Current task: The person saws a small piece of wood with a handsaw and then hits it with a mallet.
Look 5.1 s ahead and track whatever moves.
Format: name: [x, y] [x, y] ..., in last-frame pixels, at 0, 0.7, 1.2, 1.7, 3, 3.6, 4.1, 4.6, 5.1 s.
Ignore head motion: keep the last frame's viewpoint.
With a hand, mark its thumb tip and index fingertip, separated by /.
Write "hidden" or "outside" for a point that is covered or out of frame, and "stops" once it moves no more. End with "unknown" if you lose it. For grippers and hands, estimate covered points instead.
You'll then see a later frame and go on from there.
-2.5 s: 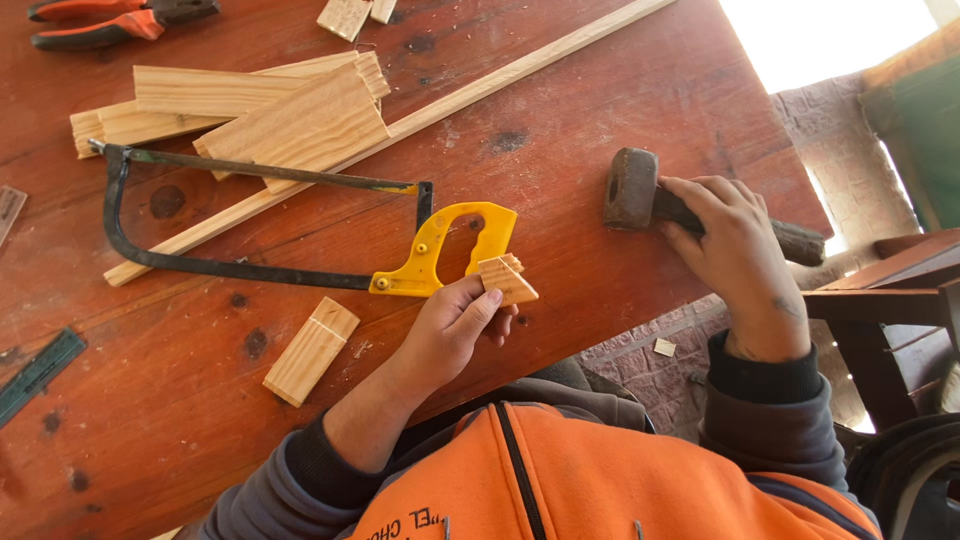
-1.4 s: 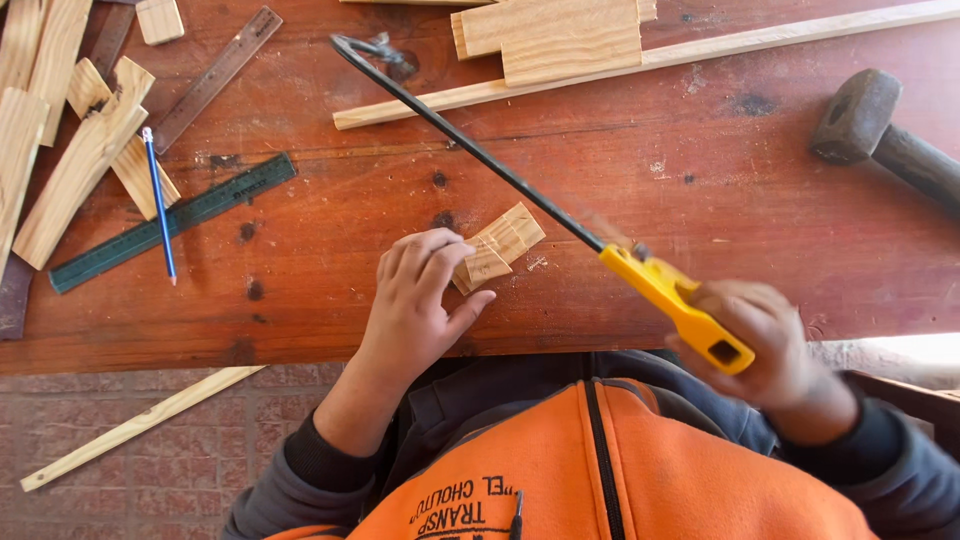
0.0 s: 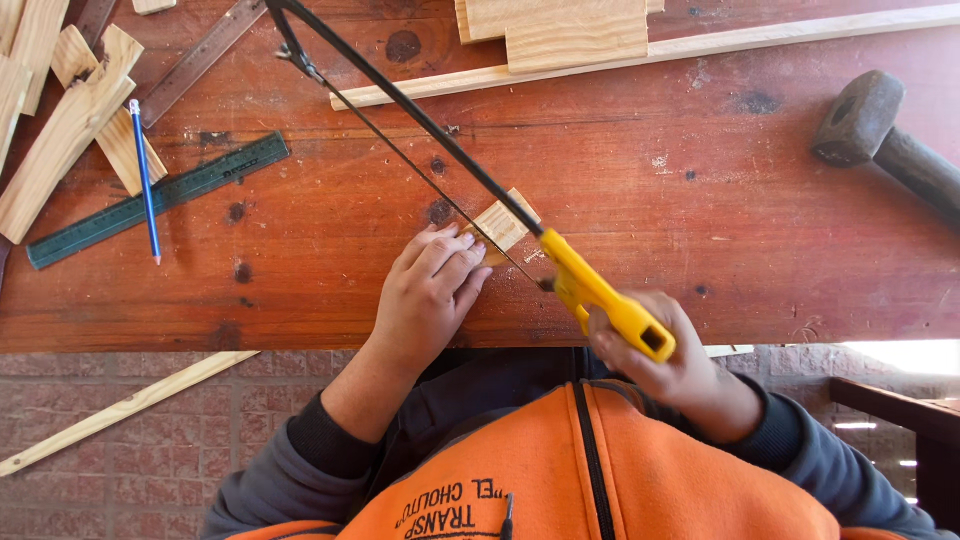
hacksaw with yellow handle: [495, 195] [474, 183] [445, 169] [443, 168] [538, 252] [524, 212] [458, 171] [470, 171] [497, 205]
left hand: [489, 265]/[484, 248] [489, 262]/[482, 247] [490, 266]/[482, 248] [483, 259]/[462, 225] [494, 260]/[470, 234] [492, 260]/[473, 233] [499, 261]/[475, 240] [494, 261]/[470, 236] [490, 256]/[468, 233]
right hand: [595, 341]/[611, 365] [571, 320]/[587, 331] [555, 293]/[565, 307] [547, 299]/[561, 318] [659, 392]/[678, 393] [640, 355]/[665, 377] [573, 314]/[599, 330] [584, 302]/[604, 316] [620, 340]/[640, 352]

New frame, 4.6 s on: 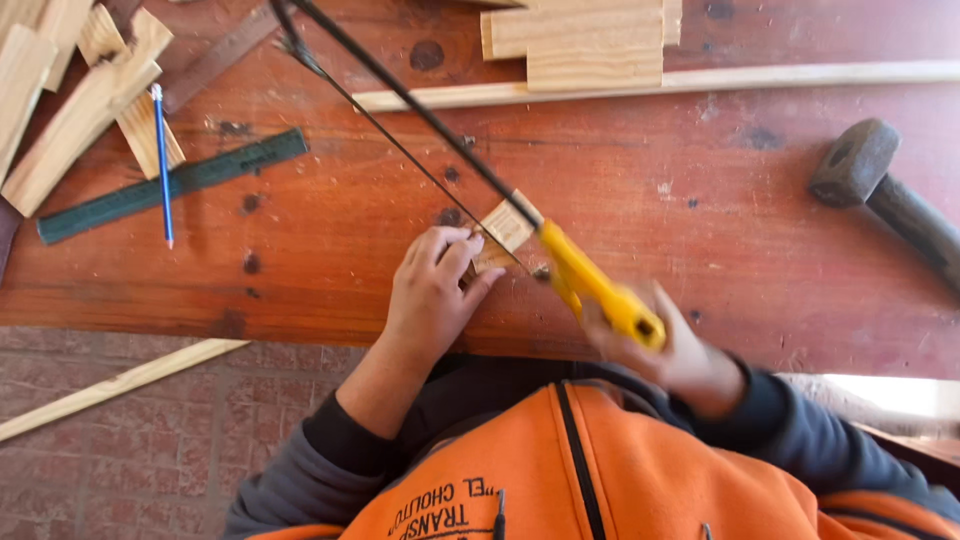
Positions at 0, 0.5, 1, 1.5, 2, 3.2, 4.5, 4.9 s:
hacksaw with yellow handle: [487, 180] [514, 219] [504, 192] [438, 168] [499, 207] [607, 184] [537, 152] [537, 152]
small angled wood piece: [492, 247] [490, 244] [488, 245] [488, 246] [490, 245] [474, 246] [700, 347] [747, 318]
left hand: [498, 267]/[477, 241] [495, 262]/[476, 238] [495, 262]/[474, 238] [490, 261]/[470, 240] [494, 260]/[476, 238] [488, 258]/[462, 229] [708, 306]/[684, 348] [777, 285]/[723, 315]
right hand: [585, 315]/[602, 330] [615, 355]/[634, 368] [603, 333]/[619, 345] [552, 306]/[565, 290] [620, 350]/[635, 361] [667, 309]/[677, 290] [731, 327]/[719, 372] [824, 316]/[772, 348]

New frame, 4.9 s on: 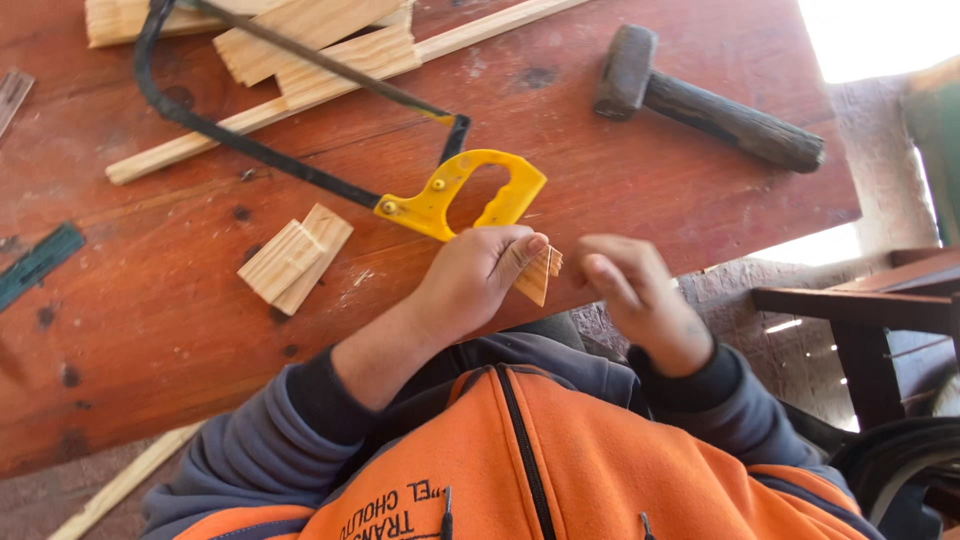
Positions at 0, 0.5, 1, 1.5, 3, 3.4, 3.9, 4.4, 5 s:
dark short-handled mallet: [693, 102] [674, 111] [784, 355] [711, 364] [732, 382] [690, 365] [696, 361] [746, 247] [719, 173]
small angled wood piece: [537, 272] [610, 271] [657, 286] [667, 285] [669, 276] [665, 273] [669, 270] [671, 267] [469, 264]
left hand: [545, 233]/[523, 275] [648, 262]/[628, 227] [661, 266]/[657, 260] [678, 279]/[695, 245] [677, 269]/[669, 259] [676, 267]/[662, 256] [678, 264]/[660, 259] [657, 294]/[668, 251] [486, 300]/[465, 241]
right hand: [590, 249]/[577, 290] [682, 148]/[713, 114] [753, 377]/[766, 356] [698, 380]/[721, 371] [698, 389]/[693, 354] [673, 376]/[670, 342] [675, 368]/[667, 331] [732, 271]/[773, 234] [643, 191]/[666, 141]

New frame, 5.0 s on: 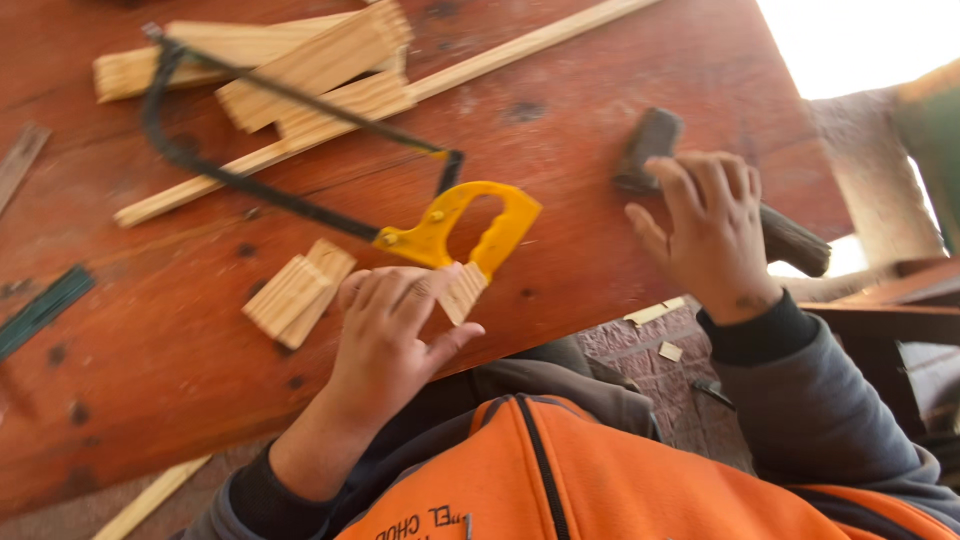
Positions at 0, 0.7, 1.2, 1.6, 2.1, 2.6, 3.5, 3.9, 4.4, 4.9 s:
hacksaw with yellow handle: [353, 195] [393, 204] [349, 253] [331, 286] [314, 295] [285, 244] [273, 253] [283, 254] [318, 260] [306, 282]
dark short-handled mallet: [705, 192] [661, 176] stops
small angled wood piece: [461, 291] [275, 314] [280, 315] [287, 311] [298, 305] [295, 309] [282, 315] [279, 314] [283, 312] [291, 310]
left hand: [479, 326]/[455, 269] [325, 327]/[255, 297] [290, 329]/[264, 304] [300, 319]/[269, 307] [308, 322]/[279, 305] [303, 320]/[282, 306] [296, 326]/[267, 305] [293, 330]/[261, 310] [298, 325]/[266, 302] [304, 325]/[274, 305]
right hand: [631, 212]/[650, 164] [464, 301]/[477, 283] [427, 399]/[439, 396] [421, 407]/[436, 401] [400, 405]/[422, 404] [370, 379]/[401, 394] [377, 377]/[403, 376] [380, 379]/[407, 373] [420, 403]/[440, 396] [421, 405]/[445, 399]

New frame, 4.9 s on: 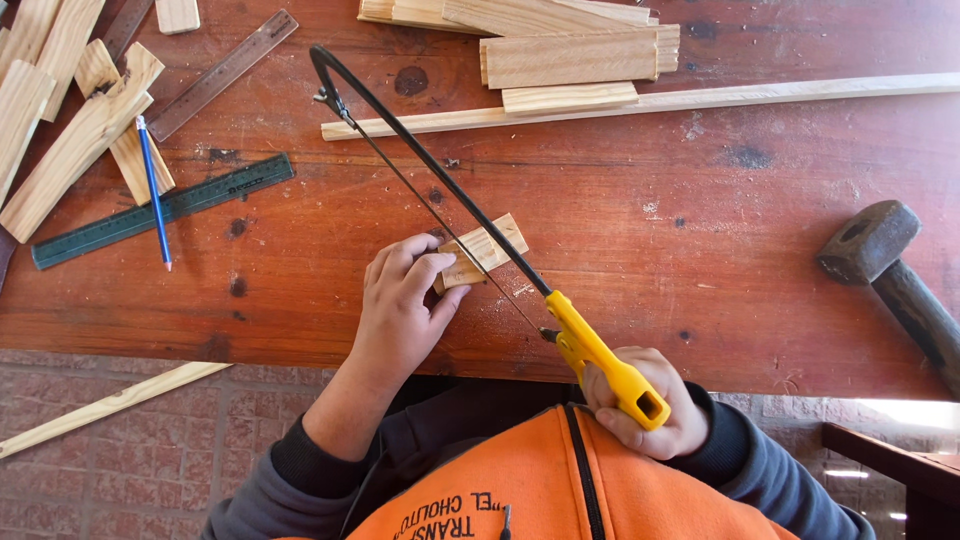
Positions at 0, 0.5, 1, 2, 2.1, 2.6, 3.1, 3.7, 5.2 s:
hacksaw with yellow handle: [507, 252] [503, 282] [513, 280] [510, 257] [494, 234] [551, 202] [509, 152] [515, 146] [515, 146]
small angled wood piece: [459, 268] [455, 271] [453, 266] [457, 263] [457, 265] [438, 271] [493, 242] [562, 215] [555, 240]
left hand: [462, 286]/[450, 258] [459, 286]/[441, 269] [458, 280]/[440, 262] [459, 283]/[443, 267] [457, 284]/[442, 268] [445, 284]/[421, 259] [499, 263]/[479, 202] [559, 220]/[551, 178] [558, 232]/[515, 255]
right hand: [596, 413]/[616, 415] [620, 394]/[640, 391] [628, 378]/[634, 377] [607, 373]/[633, 382] [582, 346]/[613, 363] [634, 330]/[651, 333] [589, 279]/[609, 231] [585, 211]/[575, 213] [573, 241]/[581, 258]

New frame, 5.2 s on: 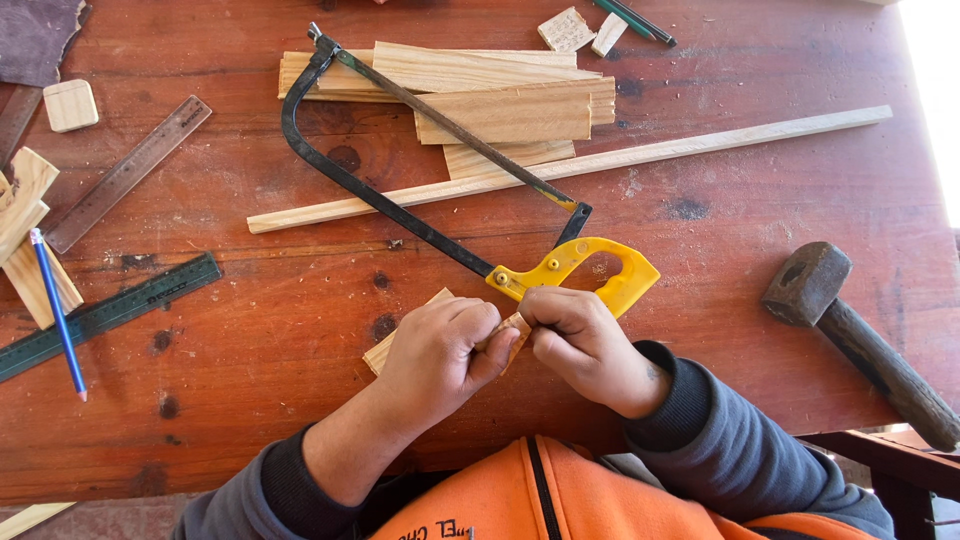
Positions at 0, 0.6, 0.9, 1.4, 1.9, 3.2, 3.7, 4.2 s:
dark short-handled mallet: [847, 330] [847, 330] [887, 349] [877, 335] [880, 504] [850, 499] [906, 479] [849, 354]
small angled wood piece: [513, 333] [525, 339] [633, 374] [668, 370] [764, 408] [790, 414] [798, 410] [737, 383]
left hand: [514, 326]/[473, 353] [519, 321]/[511, 345] [620, 384]/[638, 376] [633, 386]/[671, 370] [743, 416]/[757, 401] [774, 429]/[795, 402] [780, 431]/[807, 400] [721, 353]/[732, 383]
right hand: [532, 331]/[541, 348] [556, 328]/[546, 342] [789, 306]/[805, 279] [833, 346]/[867, 276] [850, 522]/[864, 460] [828, 517]/[847, 465] [851, 474]/[887, 416] [840, 358]/[834, 325]

